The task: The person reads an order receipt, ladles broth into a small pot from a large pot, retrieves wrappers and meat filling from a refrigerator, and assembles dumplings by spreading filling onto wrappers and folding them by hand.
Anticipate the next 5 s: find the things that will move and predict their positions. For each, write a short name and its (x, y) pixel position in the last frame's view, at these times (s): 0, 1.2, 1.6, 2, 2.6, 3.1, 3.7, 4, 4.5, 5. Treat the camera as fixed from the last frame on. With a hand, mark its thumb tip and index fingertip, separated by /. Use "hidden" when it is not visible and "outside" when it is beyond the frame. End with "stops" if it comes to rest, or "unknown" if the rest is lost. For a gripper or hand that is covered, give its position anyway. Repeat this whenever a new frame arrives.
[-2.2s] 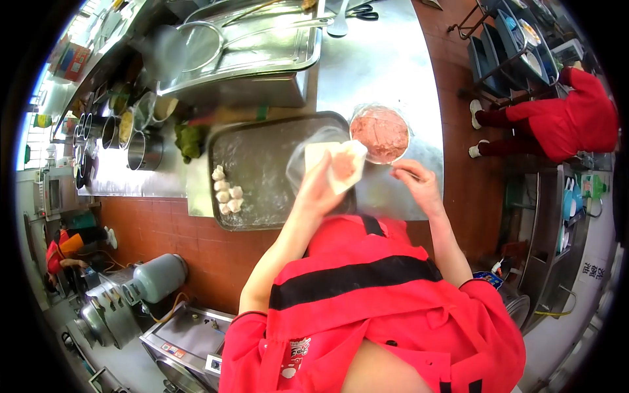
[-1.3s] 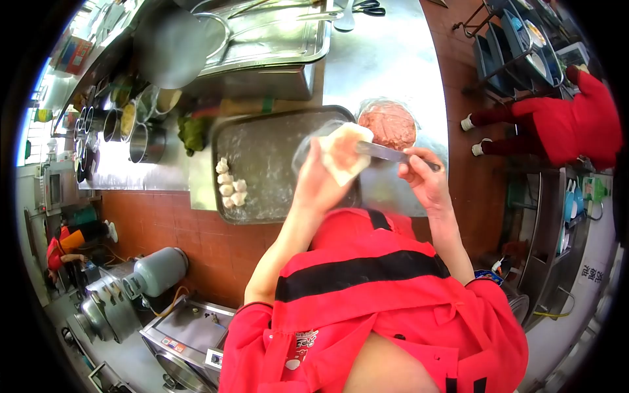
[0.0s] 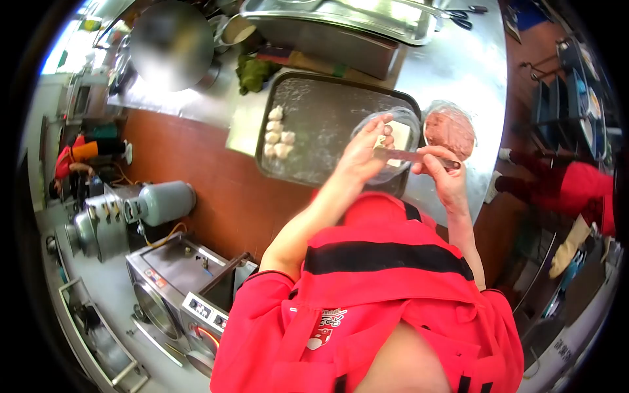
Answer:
metal filling spatula with brown handle: (415, 157) (418, 134) (467, 154) (474, 169) (464, 173) (428, 171) (462, 167) (448, 166) (462, 166) (479, 170)
dumpling wrapper: (381, 140) (291, 126) stops
dumpling wrapper: hidden (384, 139) (400, 152) (424, 172) (425, 170) (417, 144) (414, 148) (418, 151) (399, 148) (421, 148)
left hand: (383, 122)/(390, 118) (357, 151)/(364, 145) (382, 132)/(399, 127) (424, 157)/(431, 160) (425, 151)/(438, 154) (402, 126)/(418, 129) (404, 127)/(424, 132) (408, 128)/(426, 134) (394, 131)/(412, 137) (398, 116)/(432, 130)
right hand: (427, 159)/(420, 152) (395, 143)/(396, 144) (483, 139)/(462, 136) (481, 174)/(478, 168) (473, 175)/(469, 171) (427, 189)/(429, 179) (463, 179)/(463, 171) (452, 179)/(452, 170) (466, 171)/(464, 166) (492, 176)/(487, 168)

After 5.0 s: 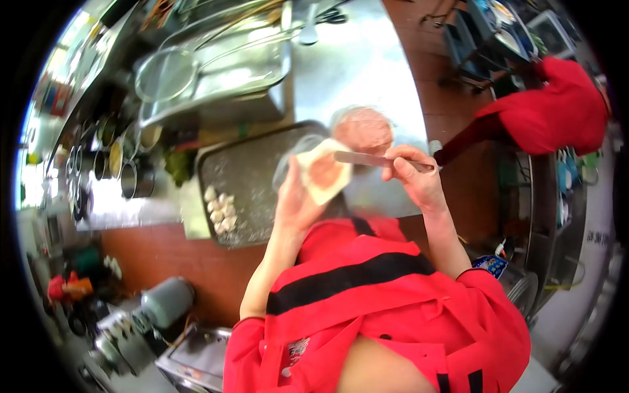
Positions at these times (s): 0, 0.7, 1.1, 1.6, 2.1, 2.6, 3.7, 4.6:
metal filling spatula with brown handle: (383, 162) (323, 175) (321, 186) (337, 162) (306, 185) (320, 155) (390, 155) (363, 175)
dumpling wrapper: (324, 171) (297, 184) (289, 176) (247, 183) (220, 188) stops
dumpling wrapper: hidden hidden hidden (296, 177) (296, 177) (299, 178) (351, 178) (306, 169)
left hand: (285, 158)/(324, 151) (263, 163)/(285, 175) (275, 163)/(281, 154) (249, 175)/(250, 172) (269, 190)/(268, 181) (279, 186)/(290, 177) (337, 164)/(351, 162) (277, 161)/(302, 152)
right hand: (400, 160)/(391, 155) (338, 172)/(329, 168) (335, 181)/(328, 179) (349, 155)/(342, 155) (309, 193)/(311, 185) (308, 172)/(308, 171) (392, 155)/(387, 152) (368, 179)/(360, 172)

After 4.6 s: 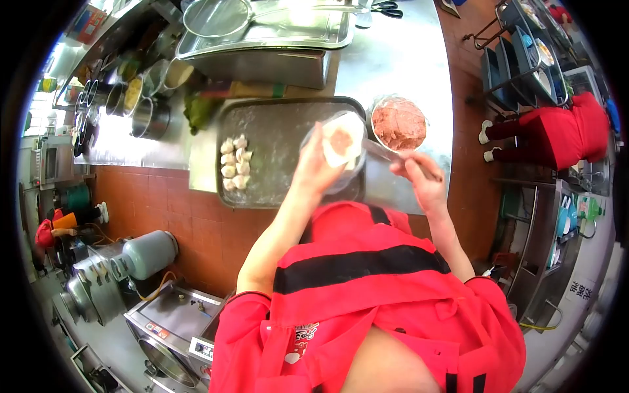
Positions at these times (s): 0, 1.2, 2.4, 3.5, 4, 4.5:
metal filling spatula with brown handle: (401, 159) (359, 164) (335, 145) (464, 141) (436, 149) (423, 155)
dumpling wrapper: (342, 140) (320, 152) hidden hidden hidden hidden
dumpling wrapper: hidden hidden (330, 147) (350, 166) (395, 166) (380, 156)
left hand: (315, 125)/(343, 123) (318, 127)/(324, 117) (235, 180)/(226, 166) (336, 149)/(351, 149) (391, 147)/(402, 151) (367, 134)/(386, 138)
right hand: (405, 164)/(399, 155) (369, 163)/(362, 159) (334, 154)/(339, 148) (473, 128)/(455, 131) (434, 150)/(431, 148) (425, 157)/(422, 151)

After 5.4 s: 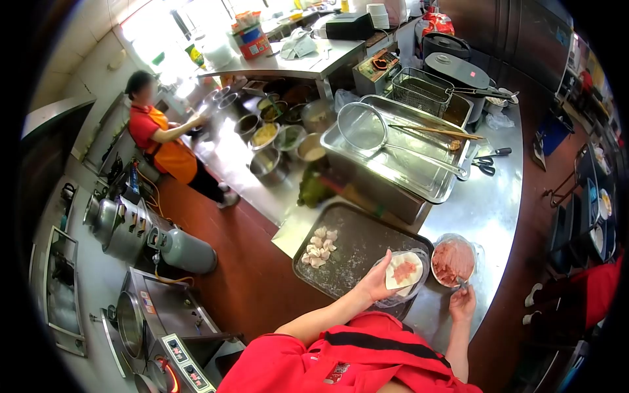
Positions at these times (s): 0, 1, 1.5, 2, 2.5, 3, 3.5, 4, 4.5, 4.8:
metal filling spatula with brown handle: (461, 283) (469, 276) (443, 276) (436, 269) (434, 284) (411, 288) (413, 270) (393, 280) (433, 269) (462, 287)
dumpling wrapper: (403, 270) (436, 281) (426, 265) (406, 261) (388, 265) (385, 267) hidden hidden hidden hidden
dumpling wrapper: hidden hidden hidden hidden hidden hidden (394, 272) (394, 272) (404, 267) (412, 273)
left hand: (390, 251)/(411, 257) (432, 261)/(445, 269) (412, 244)/(433, 250) (376, 235)/(416, 241) (373, 245)/(395, 253) (388, 249)/(395, 247) (361, 245)/(363, 245) (312, 232)/(316, 231) (374, 251)/(400, 260) (399, 257)/(414, 261)
right hand: (471, 285)/(468, 282) (470, 274)/(468, 274) (442, 287)/(444, 279) (448, 271)/(444, 266) (435, 285)/(433, 280) (416, 287)/(413, 283) (418, 264)/(411, 265) (395, 285)/(399, 284) (418, 264)/(415, 267) (471, 269)/(455, 273)

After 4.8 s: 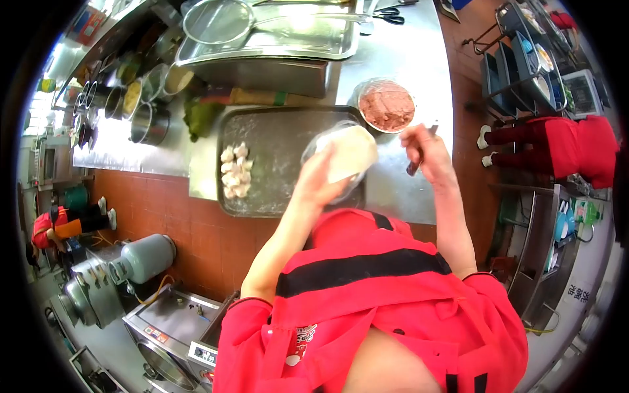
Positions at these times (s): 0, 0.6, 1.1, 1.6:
metal filling spatula with brown handle: (422, 150) (396, 124) (387, 138) (393, 157)
dumpling wrapper: (350, 153) (363, 138) (359, 141) (341, 136)
left hand: (325, 141)/(346, 137) (355, 122)/(365, 123) (340, 124)/(360, 125) (323, 125)/(345, 122)
right hand: (423, 125)/(405, 135) (396, 127)/(393, 121) (393, 150)/(391, 141) (398, 167)/(394, 157)

